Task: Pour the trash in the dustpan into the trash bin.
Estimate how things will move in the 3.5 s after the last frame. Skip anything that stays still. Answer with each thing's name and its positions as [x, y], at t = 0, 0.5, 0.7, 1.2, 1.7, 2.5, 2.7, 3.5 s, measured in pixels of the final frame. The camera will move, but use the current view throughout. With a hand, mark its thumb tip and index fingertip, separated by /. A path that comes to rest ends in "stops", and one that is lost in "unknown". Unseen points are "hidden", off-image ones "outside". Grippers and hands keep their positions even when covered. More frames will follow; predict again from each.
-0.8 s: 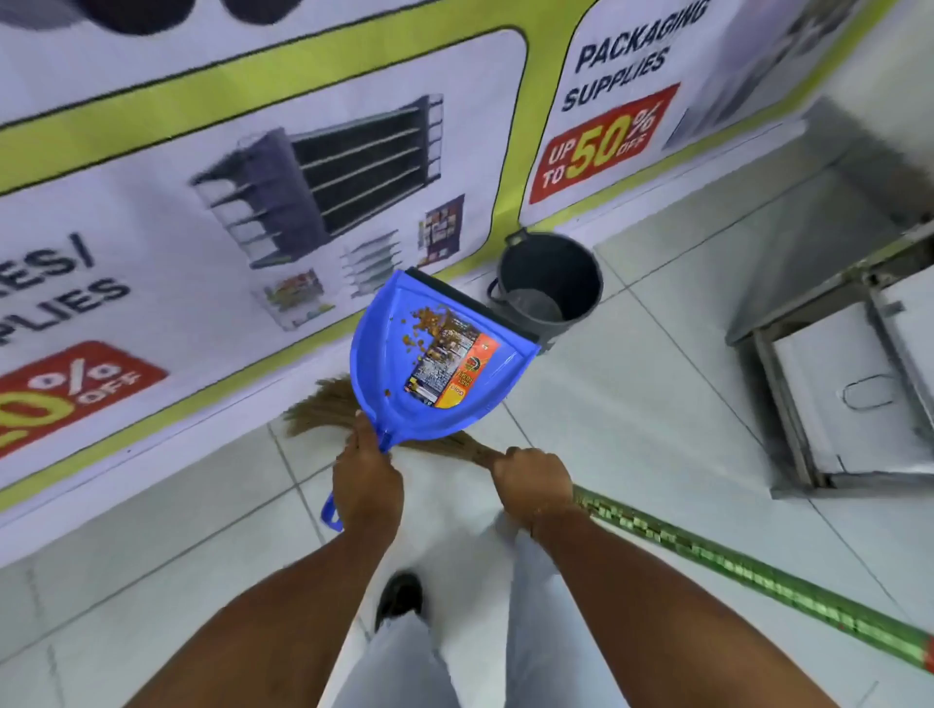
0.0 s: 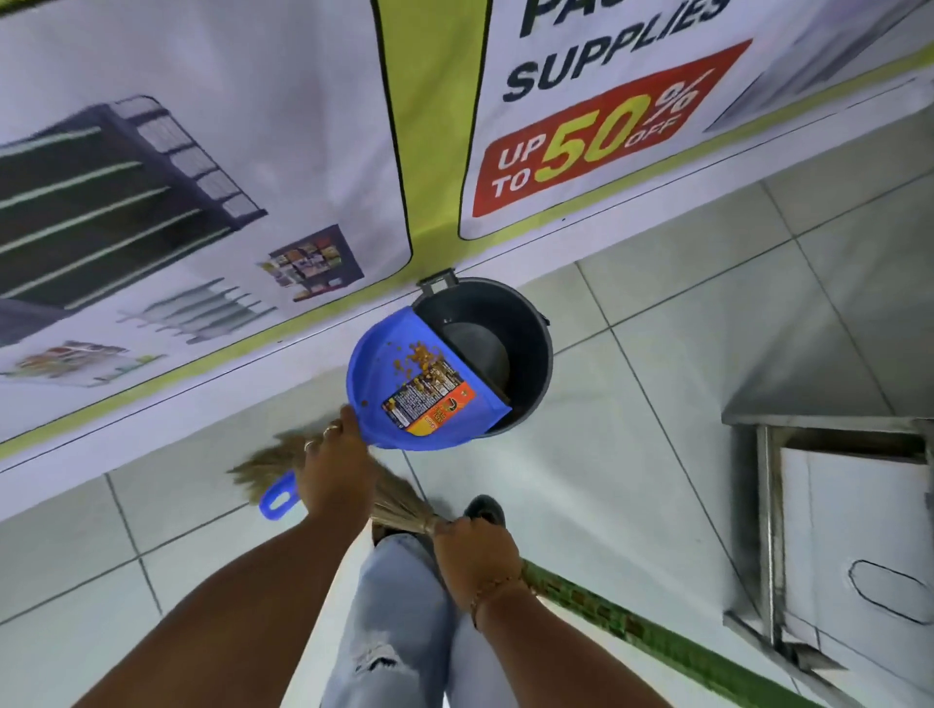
blue plastic dustpan: [417, 388] [440, 381] [440, 373] [443, 381] [347, 403] outside outside [103, 495]
straw broom with green and red handle: [537, 580] [540, 532] [545, 526] [557, 524] [381, 543] [77, 551] [47, 484] [31, 475]
left hand: [353, 444]/[345, 398] [412, 396]/[416, 388] [426, 400]/[429, 391] [410, 414]/[409, 399] [317, 492]/[287, 455] outside outside [127, 561]/[94, 558]
right hand: [455, 529]/[446, 520] [458, 497]/[454, 486] [462, 497]/[455, 482] [477, 500]/[464, 489] [407, 569]/[404, 538] [82, 559]/[80, 530] [61, 486]/[55, 468] [234, 417]/[225, 404]

